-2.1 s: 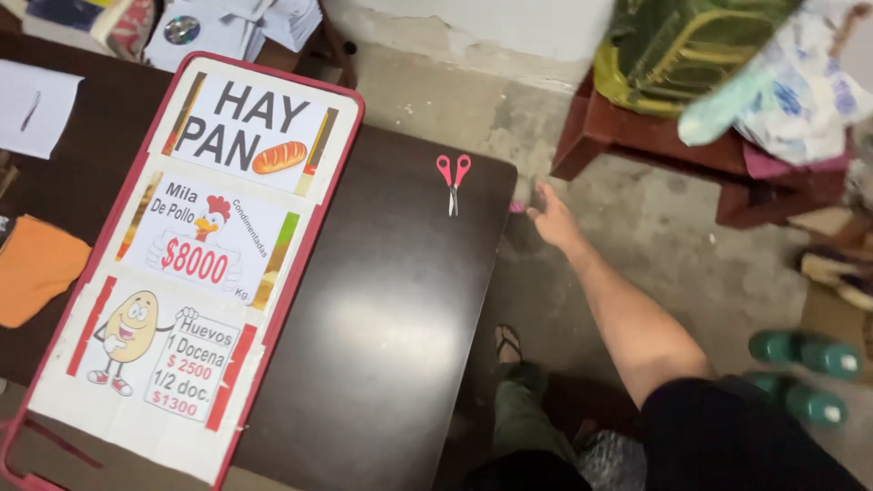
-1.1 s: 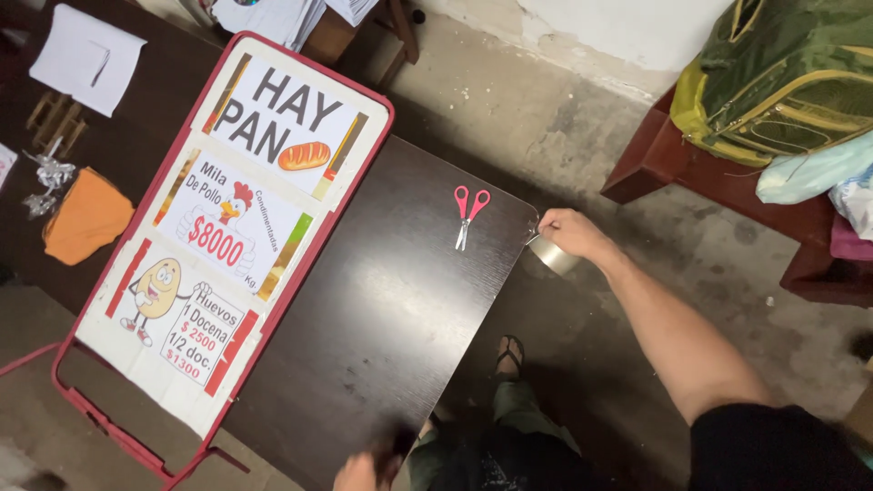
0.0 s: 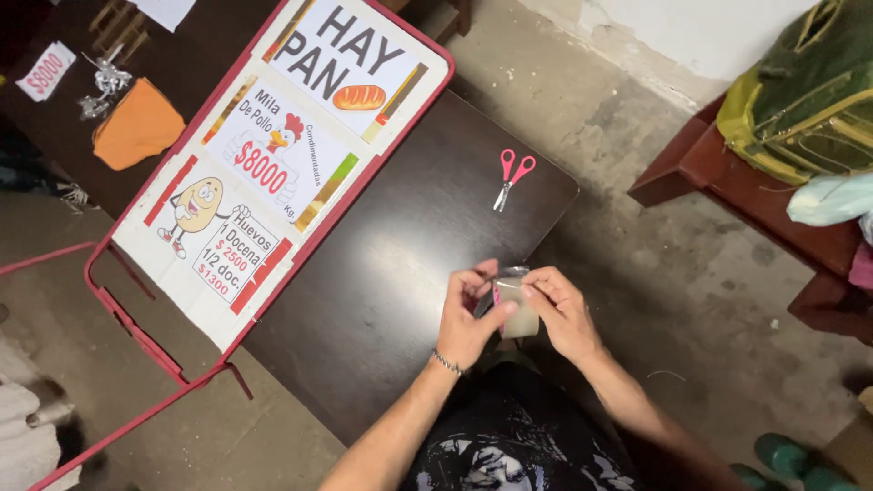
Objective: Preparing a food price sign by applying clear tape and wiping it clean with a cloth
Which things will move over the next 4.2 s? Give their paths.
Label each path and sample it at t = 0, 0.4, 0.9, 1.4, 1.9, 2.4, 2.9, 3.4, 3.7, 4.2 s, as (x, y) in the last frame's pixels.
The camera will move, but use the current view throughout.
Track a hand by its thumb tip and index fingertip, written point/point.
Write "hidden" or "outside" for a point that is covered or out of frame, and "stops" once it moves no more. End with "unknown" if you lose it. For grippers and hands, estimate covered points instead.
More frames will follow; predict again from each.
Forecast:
roll of clear packing tape: (516, 307) (500, 327) (471, 322) (452, 317) (423, 357) (293, 478) outside (121, 438) (176, 339) (268, 213)
left hand: (518, 306)/(483, 284) (482, 307)/(458, 273) (464, 325)/(436, 298) (461, 329)/(445, 340) (431, 376)/(414, 383) outside outside outside/(72, 437) (80, 371)/(139, 315) (244, 183)/(255, 179)
right hand: (527, 289)/(523, 281) (494, 303)/(488, 299) (477, 306)/(471, 296) (467, 301)/(465, 290) (437, 326)/(450, 317) (327, 449)/(327, 439) (266, 485)/(270, 477) (198, 419)/(201, 419) (245, 344)/(246, 343) (302, 233)/(303, 233)

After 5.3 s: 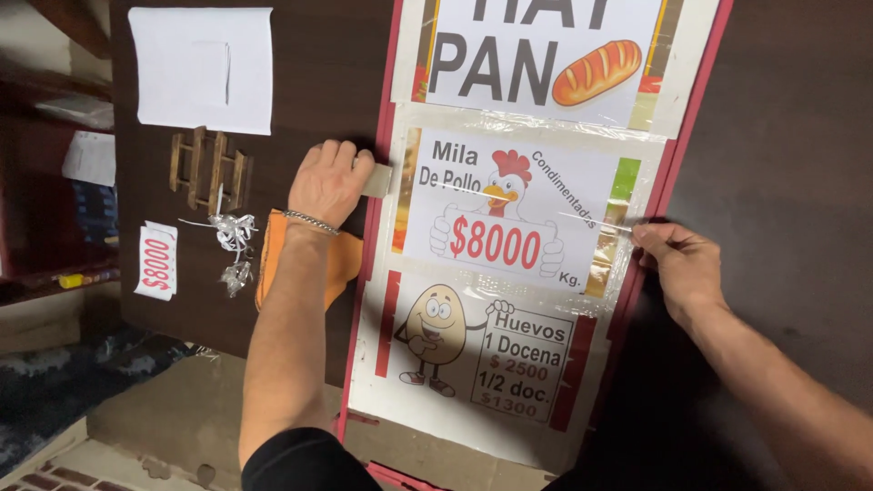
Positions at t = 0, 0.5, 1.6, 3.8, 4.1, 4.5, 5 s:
roll of clear packing tape: (371, 180) (437, 293) outside hidden hidden outside outside
left hand: (344, 160)/(362, 156) (459, 325)/(429, 273) outside unknown
right hand: (638, 232)/(636, 232) (783, 295)/(782, 293) outside outside outside outside outside

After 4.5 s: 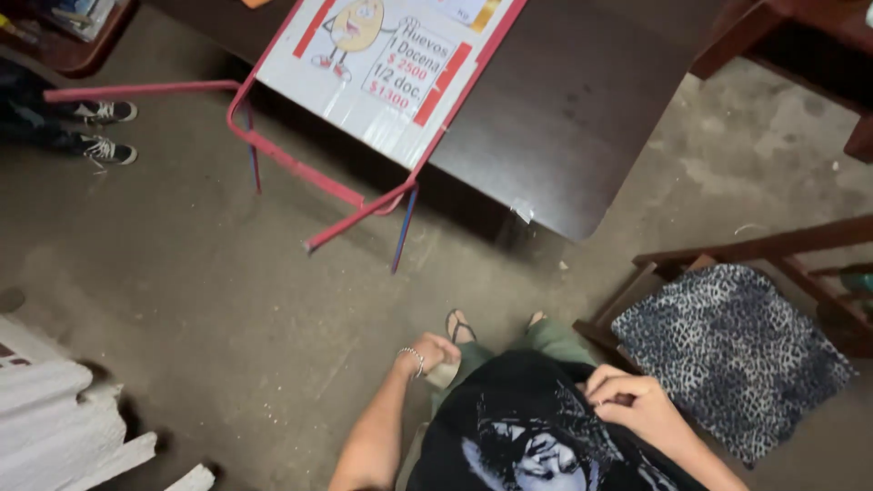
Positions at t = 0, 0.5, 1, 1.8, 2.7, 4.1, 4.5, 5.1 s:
roll of clear packing tape: (441, 371) (440, 375) (439, 375) (435, 376) (413, 399) (470, 355) (485, 370) (486, 332)
pink-handled scissors: (617, 400) (587, 440) (560, 476) (486, 369) (469, 396) (573, 169) stops
left hand: (436, 357)/(458, 358) (448, 359)/(456, 352) (452, 362)/(457, 353) (449, 366)/(454, 354) (429, 390)/(431, 381) (479, 355)/(486, 334) (492, 366)/(499, 342) (491, 345)/(481, 313)
right hand: (595, 410)/(596, 413) outside/(609, 486) outside/(546, 475) (492, 387)/(485, 370) (473, 416)/(464, 398) (474, 351)/(480, 306) (485, 359)/(490, 325) (502, 323)/(504, 317)

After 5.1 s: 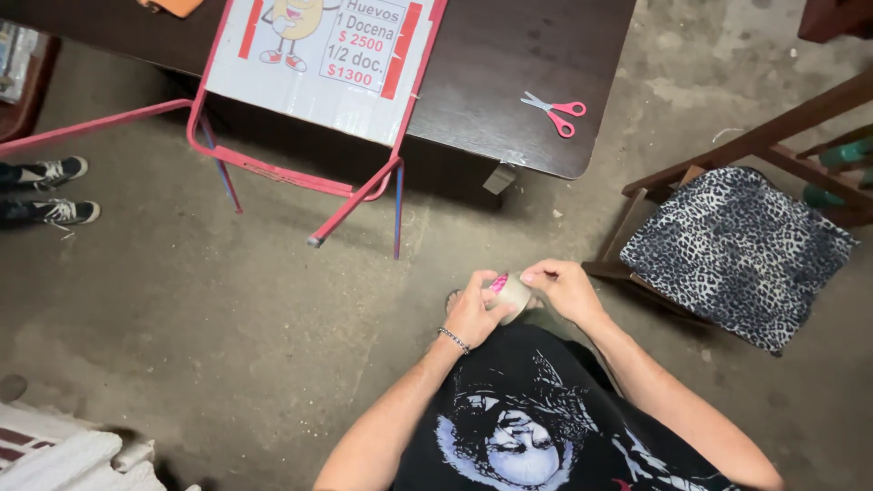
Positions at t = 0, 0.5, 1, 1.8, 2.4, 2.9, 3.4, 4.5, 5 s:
roll of clear packing tape: (509, 296) (537, 261) (528, 250) (328, 161) (188, 53) (201, 39) outside (139, 14) (188, 223)
left hand: (516, 307)/(498, 279) (547, 279)/(531, 268) (545, 264)/(526, 261) (295, 187)/(301, 147) (161, 50)/(172, 34) (197, 45)/(195, 15) outside (135, 21)/(172, 19) (195, 244)/(205, 218)
right hand: (522, 283)/(522, 277) (544, 239)/(545, 237) (533, 229)/(533, 227) (397, 145)/(398, 157) (424, 91)/(426, 93) (424, 82)/(425, 84) (420, 16)/(422, 17) unknown

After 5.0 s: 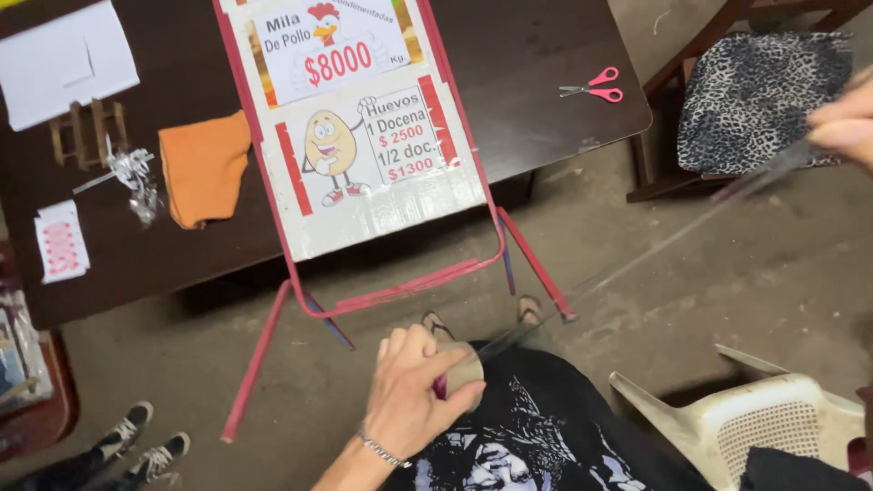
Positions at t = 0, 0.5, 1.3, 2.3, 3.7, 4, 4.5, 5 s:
roll of clear packing tape: (458, 372) (627, 344) (589, 344) (590, 346) (594, 344) (592, 360) (602, 375) (615, 362)
pink-handled scissors: (593, 87) (593, 87) (593, 87) (597, 86) (607, 303) (607, 302) (649, 322) (596, 81)
left hand: (481, 386)/(468, 358) (643, 343)/(638, 327) (588, 329)/(579, 323) (587, 322)/(584, 320) (596, 320)/(587, 315) (592, 332)/(588, 330) (601, 350)/(598, 347) (613, 340)/(611, 335)

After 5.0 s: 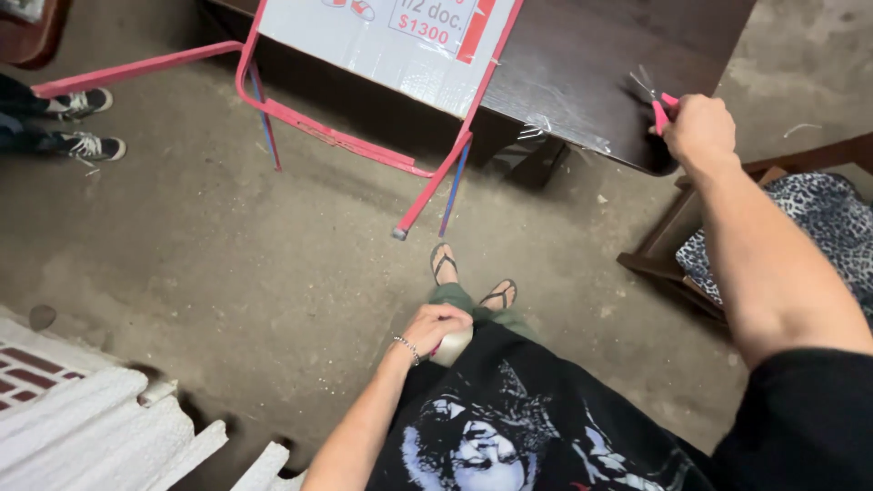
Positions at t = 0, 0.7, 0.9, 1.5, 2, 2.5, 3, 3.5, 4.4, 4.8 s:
roll of clear packing tape: (452, 342) (483, 327) (504, 329) (507, 315) (515, 278) (542, 318) (337, 49) (349, 32) outside (237, 50)
left hand: (466, 325)/(470, 322) (496, 300)/(498, 296) (519, 295)/(521, 294) (526, 305)/(530, 286) (515, 316)/(507, 258) (528, 349)/(551, 345) (285, 43)/(322, 20) (324, 25)/(342, 5) outside (250, 96)/(276, 77)
right hand: (652, 125)/(671, 124) (500, 304)/(495, 258) (499, 316)/(501, 267) (510, 290)/(522, 263) (540, 264)/(545, 254) (593, 284)/(590, 270) (413, 44)/(426, 33) (457, 72)/(474, 62) (512, 52)/(527, 48) (690, 19)/(740, 1)

